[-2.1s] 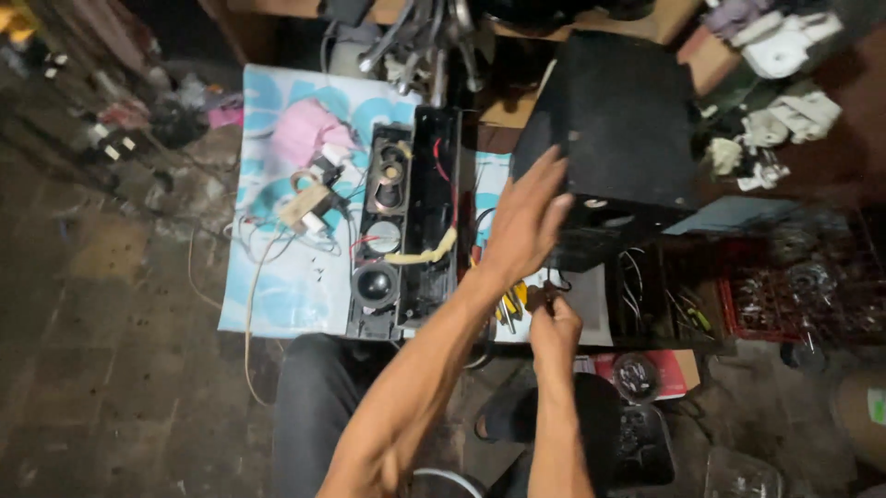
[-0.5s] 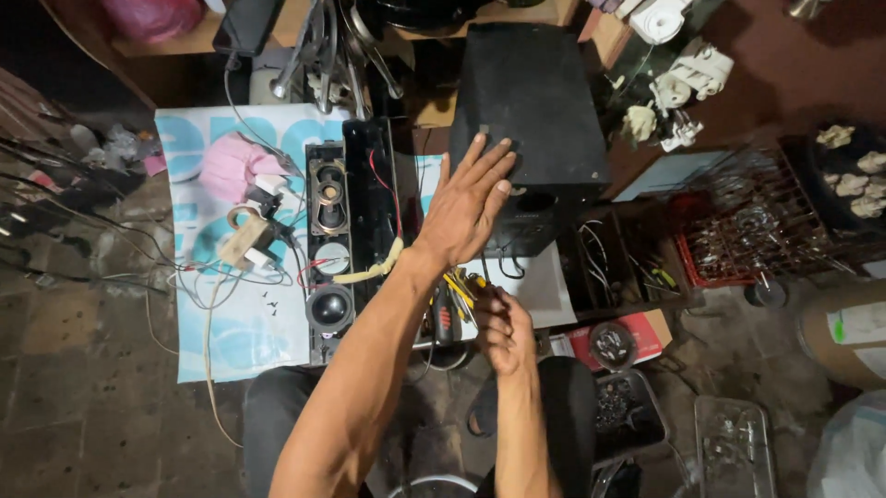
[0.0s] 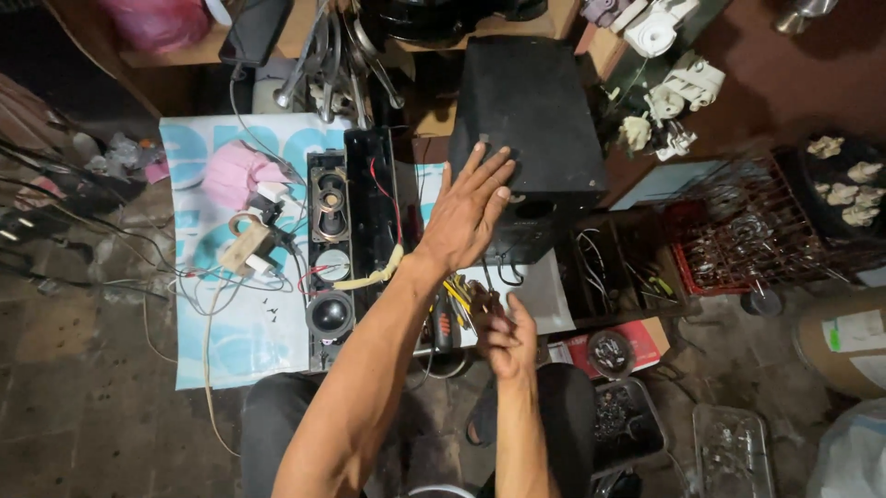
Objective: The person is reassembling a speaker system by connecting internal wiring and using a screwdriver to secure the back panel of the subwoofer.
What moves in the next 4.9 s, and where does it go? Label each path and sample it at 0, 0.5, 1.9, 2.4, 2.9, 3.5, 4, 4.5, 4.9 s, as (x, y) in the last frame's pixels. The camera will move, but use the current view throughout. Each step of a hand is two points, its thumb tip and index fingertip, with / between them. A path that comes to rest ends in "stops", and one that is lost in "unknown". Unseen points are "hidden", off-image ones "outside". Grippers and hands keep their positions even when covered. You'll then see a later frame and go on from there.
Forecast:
red-handled screwdriver: (494, 304) (491, 318) (492, 310) (490, 310) (478, 306) (494, 300) (514, 322) (515, 330) (520, 338)
left hand: (504, 188)/(514, 163) (504, 192)/(513, 165) (480, 266)/(481, 275) (482, 267)/(481, 276) (473, 261)/(476, 266) (484, 241)/(491, 248) (482, 250)/(487, 256) (484, 251)/(489, 254) (464, 281)/(470, 281)
right hand: (506, 293)/(498, 296) (506, 302)/(495, 304) (500, 306)/(490, 309) (500, 311)/(486, 311) (489, 304)/(475, 300) (490, 297)/(493, 291) (508, 333)/(515, 325) (512, 335)/(512, 327) (522, 334)/(518, 322)

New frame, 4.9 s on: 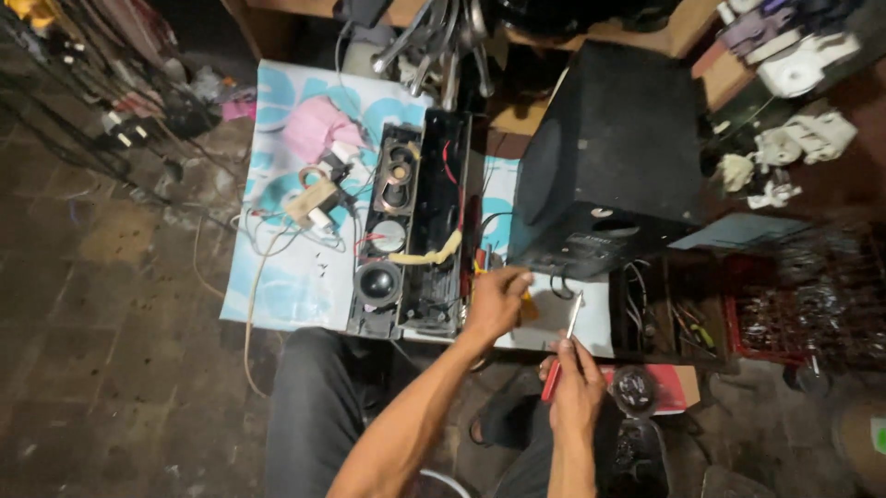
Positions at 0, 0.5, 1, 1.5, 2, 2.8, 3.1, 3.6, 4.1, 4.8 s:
red-handled screwdriver: (562, 353) (555, 348) (589, 291) (600, 281) (598, 281) (605, 271) (599, 288) (596, 273) stops
left hand: (520, 283)/(525, 284) (332, 302)/(320, 304) (408, 240)/(398, 220) (598, 227)/(595, 171) (601, 224)/(591, 170) (587, 219)/(584, 171) (576, 231)/(582, 182) (581, 224)/(587, 176) stops
right hand: (565, 349)/(562, 336) (556, 352)/(556, 328) (591, 306)/(595, 284) (603, 292)/(604, 270) (605, 287)/(604, 265) (593, 282)/(613, 260) (613, 287)/(602, 272) (582, 283)/(604, 258) (576, 279)/(583, 264) (577, 291)/(598, 271)

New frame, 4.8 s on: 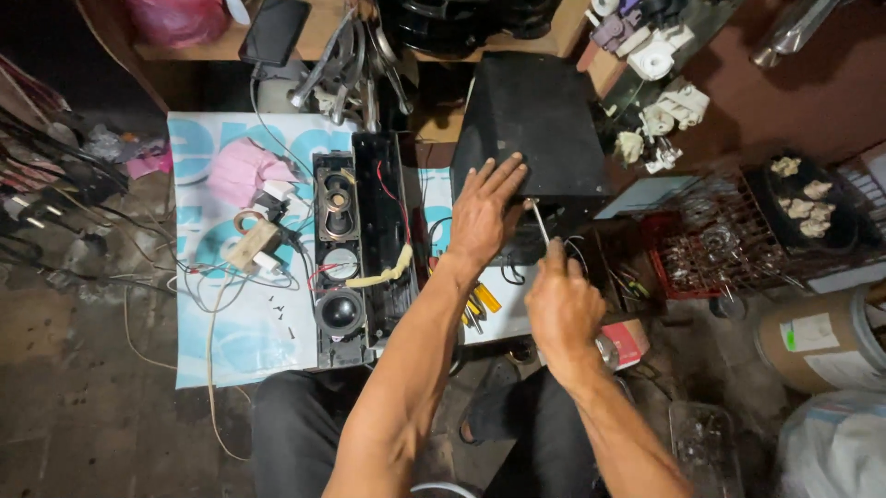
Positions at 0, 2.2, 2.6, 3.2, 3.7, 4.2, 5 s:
red-handled screwdriver: (550, 249) (550, 251) (558, 256) (564, 262) (561, 260) (567, 262) (566, 267)
left hand: (527, 210)/(526, 169) (532, 207)/(524, 166) (547, 228)/(538, 229) (557, 231)/(559, 235) (555, 232)/(555, 232) (560, 229)/(560, 229) (561, 232)/(552, 229)
right hand: (540, 270)/(554, 248) (547, 283)/(563, 250) (568, 255)/(556, 252) (580, 262)/(562, 269) (584, 272)/(557, 277) (597, 269)/(562, 268) (557, 285)/(575, 261)

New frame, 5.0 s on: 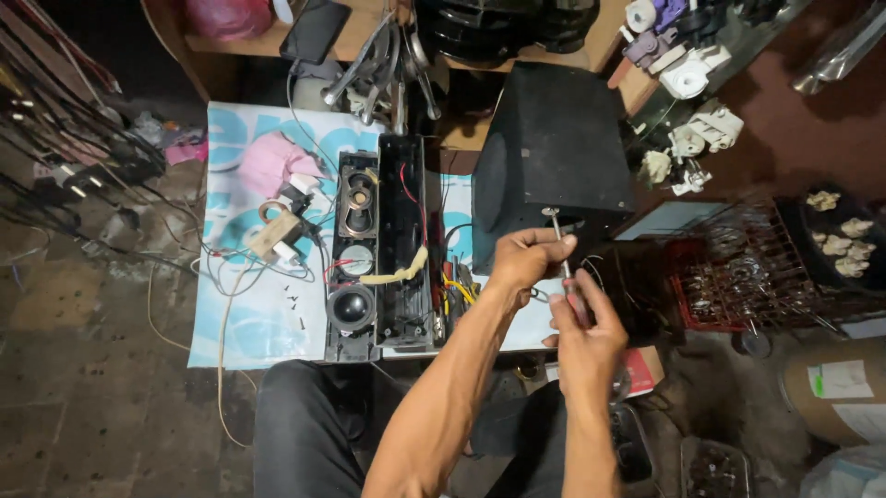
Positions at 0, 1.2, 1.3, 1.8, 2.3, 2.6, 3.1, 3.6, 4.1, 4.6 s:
red-handled screwdriver: (569, 277) (523, 347) (529, 343) (506, 292) (509, 289) (522, 273) (522, 273) (531, 282) (525, 283) (524, 284)
left hand: (568, 242)/(559, 239) (296, 317)/(290, 322) (298, 319)/(291, 320) (290, 316)/(290, 323) (337, 298)/(321, 299) (364, 289)/(345, 288) (424, 254)/(408, 253) (547, 185)/(555, 167) (545, 197)/(553, 176) (542, 193)/(552, 169)
right hand: (558, 293)/(579, 271) (523, 364)/(525, 341) (527, 352)/(529, 331) (502, 298)/(507, 287) (506, 296)/(510, 285) (520, 284)/(523, 270) (527, 278)/(528, 266) (544, 276)/(517, 259) (516, 278)/(525, 268) (515, 281)/(526, 267)

